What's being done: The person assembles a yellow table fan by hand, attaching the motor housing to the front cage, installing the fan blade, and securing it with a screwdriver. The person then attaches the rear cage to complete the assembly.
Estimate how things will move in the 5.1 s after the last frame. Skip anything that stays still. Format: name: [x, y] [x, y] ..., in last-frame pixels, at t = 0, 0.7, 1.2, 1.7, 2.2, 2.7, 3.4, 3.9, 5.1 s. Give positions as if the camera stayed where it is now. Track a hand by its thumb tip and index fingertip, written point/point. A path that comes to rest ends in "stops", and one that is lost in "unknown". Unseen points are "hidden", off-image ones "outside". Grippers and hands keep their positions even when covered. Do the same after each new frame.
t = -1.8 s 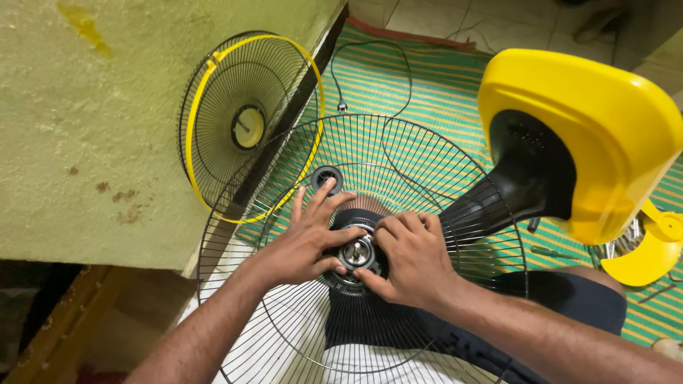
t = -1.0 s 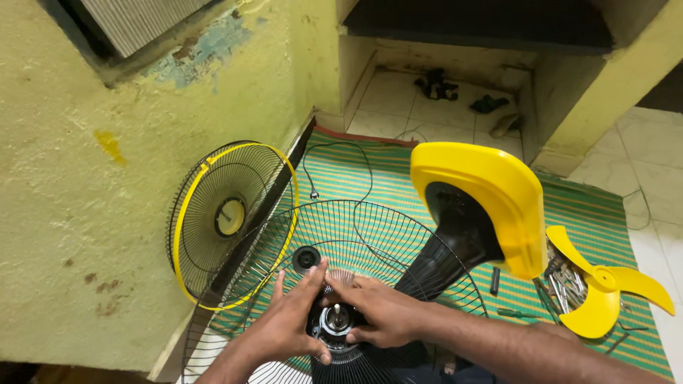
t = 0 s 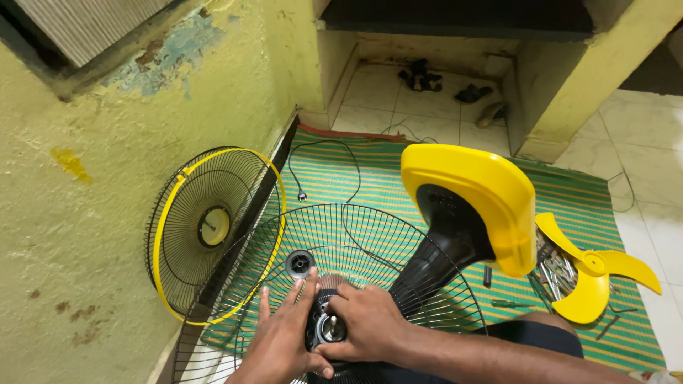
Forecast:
left hand: [331, 382]/[309, 267] [324, 366]/[311, 287] [313, 362]/[310, 287] [328, 372]/[313, 286] [319, 369]/[312, 287] [320, 364]/[313, 318] [337, 361]/[309, 317] [336, 360]/[318, 315] [324, 359]/[324, 304]
right hand: [322, 353]/[336, 313] [335, 358]/[313, 323] [326, 361]/[338, 318] [344, 360]/[325, 307] [324, 361]/[336, 317] [324, 360]/[348, 321] [350, 375]/[327, 291] [351, 374]/[324, 291] [333, 352]/[323, 297]

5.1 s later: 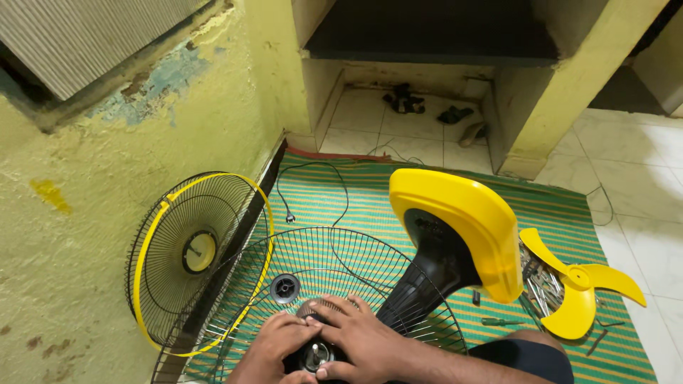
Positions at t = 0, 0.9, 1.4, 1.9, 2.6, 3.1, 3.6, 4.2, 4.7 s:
black wire fan cage: [314, 324] [316, 323] [319, 324] [319, 325] [314, 323] [316, 322] [317, 319] [324, 351] [317, 351]
black fan body with yellow base: [438, 265] [438, 266] [441, 268] [440, 269] [435, 264] [437, 266] [438, 264] [429, 260] [424, 250]
left hand: [315, 383]/[314, 327] [302, 361]/[311, 318] [303, 383]/[312, 315] outside/[313, 316] [295, 357]/[310, 315] [300, 362]/[306, 311] [301, 365]/[308, 305] outside/[316, 330] [324, 381]/[317, 326]
right hand: [323, 376]/[312, 319] outside/[314, 348] outside/[320, 343] outside/[314, 332] [318, 383]/[312, 336] [313, 381]/[318, 334] [306, 374]/[330, 332] [355, 383]/[321, 309] outside/[318, 310]

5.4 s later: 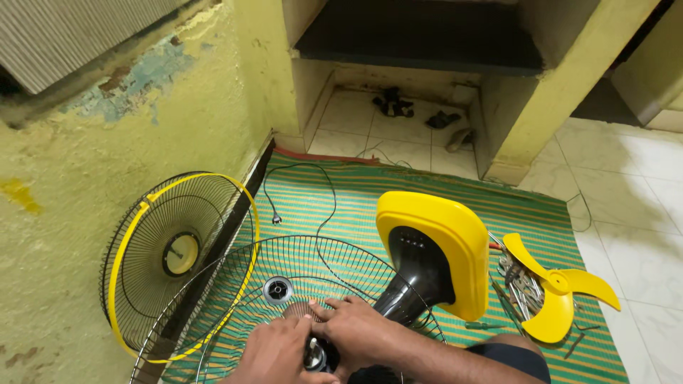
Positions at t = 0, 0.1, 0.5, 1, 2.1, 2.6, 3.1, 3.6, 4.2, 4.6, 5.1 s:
black wire fan cage: [299, 325] [299, 326] [297, 320] [296, 321] [307, 315] [305, 321] [306, 325] [307, 330] [308, 328] [318, 350] [317, 345]
black fan body with yellow base: [416, 277] [417, 278] [404, 256] [413, 264] [424, 265] [419, 265] [416, 264] [405, 254] [406, 246] [393, 248] [392, 239]
left hand: [329, 382]/[307, 326] [332, 378]/[305, 328] [291, 363]/[300, 338] [302, 375]/[310, 330] [266, 371]/[293, 314] outside/[290, 312] outside/[291, 315] outside/[291, 312] outside/[288, 319] outside/[292, 314] [300, 382]/[295, 307]
right hand: outside/[309, 322] [339, 383]/[307, 323] [340, 380]/[300, 324] [341, 382]/[303, 318] [321, 353]/[308, 335] [303, 380]/[309, 334] outside/[313, 333] [303, 370]/[319, 325] [339, 379]/[303, 335] [334, 365]/[299, 332] [332, 360]/[307, 323]

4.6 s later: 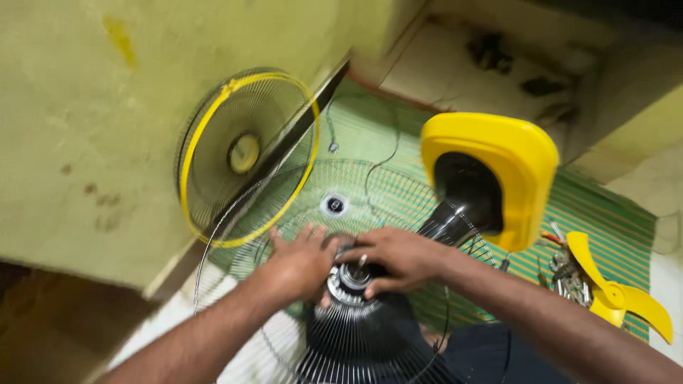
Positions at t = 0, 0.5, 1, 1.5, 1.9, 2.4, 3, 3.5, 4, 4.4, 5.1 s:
black wire fan cage: [352, 279] [352, 274] [355, 277] [359, 270] [352, 254] [369, 278] [351, 280] [339, 270] [357, 210] [408, 205] [495, 192]
black fan body with yellow base: [462, 208] [465, 199] [469, 204] [461, 191] [459, 198] [470, 206] [454, 207] [457, 209] [488, 216] [463, 221] [464, 227]
round black plastic lock nut: [335, 205] [335, 205] [335, 205] [335, 205] [407, 211] [501, 218] [487, 240] [485, 240] [477, 251] [441, 258] [407, 254]
left hand: [325, 308]/[332, 238] [328, 301]/[338, 233] [329, 304]/[341, 235] [329, 305]/[335, 237] [319, 273]/[333, 245] [338, 315]/[343, 257] [282, 268]/[275, 210] [212, 272]/[193, 223] [275, 190]/[275, 126] [467, 97]/[510, 50] [600, 98]/[607, 77]
right hand: [367, 298]/[340, 258] [365, 293]/[348, 252] [364, 296]/[354, 257] [366, 233]/[353, 194] [357, 228]/[353, 213] [479, 209]/[477, 204] [467, 252]/[467, 228] [464, 249]/[463, 226] [471, 246]/[460, 238] [449, 255]/[438, 246] [408, 248]/[394, 238]

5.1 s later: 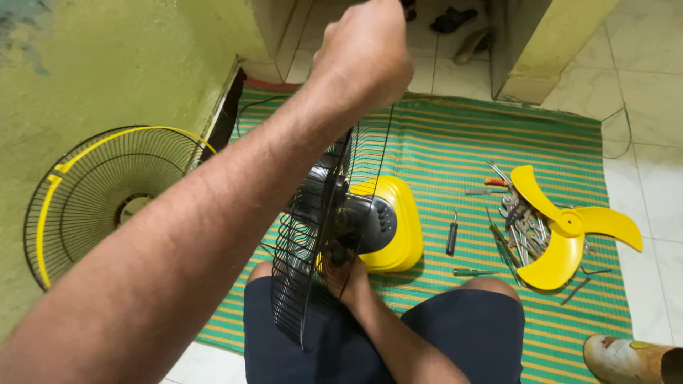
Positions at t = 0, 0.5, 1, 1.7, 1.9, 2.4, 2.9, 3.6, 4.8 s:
black wire fan cage: [326, 203] [403, 227] [424, 192] [423, 192] [431, 178] [439, 170] [435, 181] [395, 190] [422, 180]
black fan body with yellow base: [363, 221] [370, 222] [352, 217] [354, 201] [356, 205] [356, 206] [349, 208] [336, 206] [341, 217]
yellow three-wing fan blade: [569, 222] [569, 222] [569, 222] [569, 222] [569, 222] [569, 222] [569, 222] [569, 222] [577, 201]
round black plastic lock nut: [338, 256] hidden hidden hidden hidden hidden hidden hidden [406, 274]
left hand: [385, 57]/[391, 26] [484, 67]/[487, 52] [496, 103]/[488, 64] [329, 191]/[318, 113] [337, 195]/[314, 123] [343, 200]/[311, 131] [335, 197]/[313, 127] [310, 197]/[292, 122] [443, 205]/[419, 113]
right hand: [348, 244]/[330, 240] [398, 243]/[400, 243] [398, 252]/[414, 238] [405, 246]/[404, 245] [409, 242]/[407, 242] [417, 239]/[409, 237] [415, 242]/[407, 234] [399, 248]/[412, 242] [571, 232]/[564, 225]

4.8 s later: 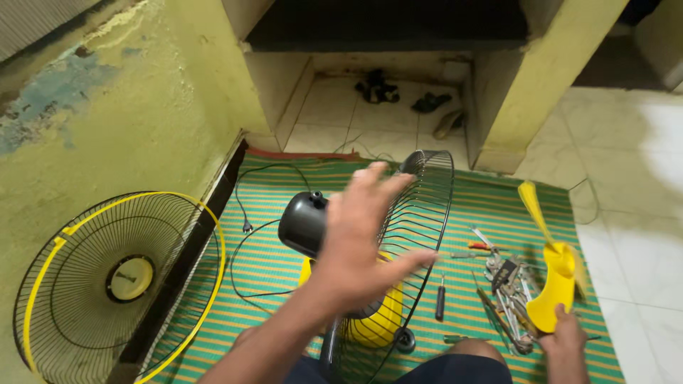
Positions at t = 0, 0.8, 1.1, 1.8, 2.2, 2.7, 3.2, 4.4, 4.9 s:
black wire fan cage: [406, 240] [344, 294] [299, 315] [259, 323] [249, 316] [243, 315] [225, 274] [229, 285] [241, 274]
black fan body with yellow base: [331, 261] [331, 261] [331, 261] [331, 261] [331, 261] [331, 261] [308, 276] [295, 293] [295, 297]
yellow three-wing fan blade: [559, 261] [415, 257] [377, 262] [341, 260] [327, 264] [310, 263] [287, 260] stops
left hand: [425, 263]/[400, 185] [364, 231]/[395, 198] [331, 231]/[355, 190] [274, 238]/[291, 188] [266, 235]/[281, 182] [261, 235]/[257, 167] [213, 242]/[203, 177] [211, 260]/[195, 205] [236, 252]/[225, 196]
right hand: [559, 292]/[553, 285] [416, 295]/[403, 283] [383, 290]/[374, 282] [356, 279]/[346, 271] [349, 277]/[342, 263] [329, 277]/[325, 268] [486, 295]/[472, 295] [421, 265]/[429, 252] [406, 326]/[433, 303]

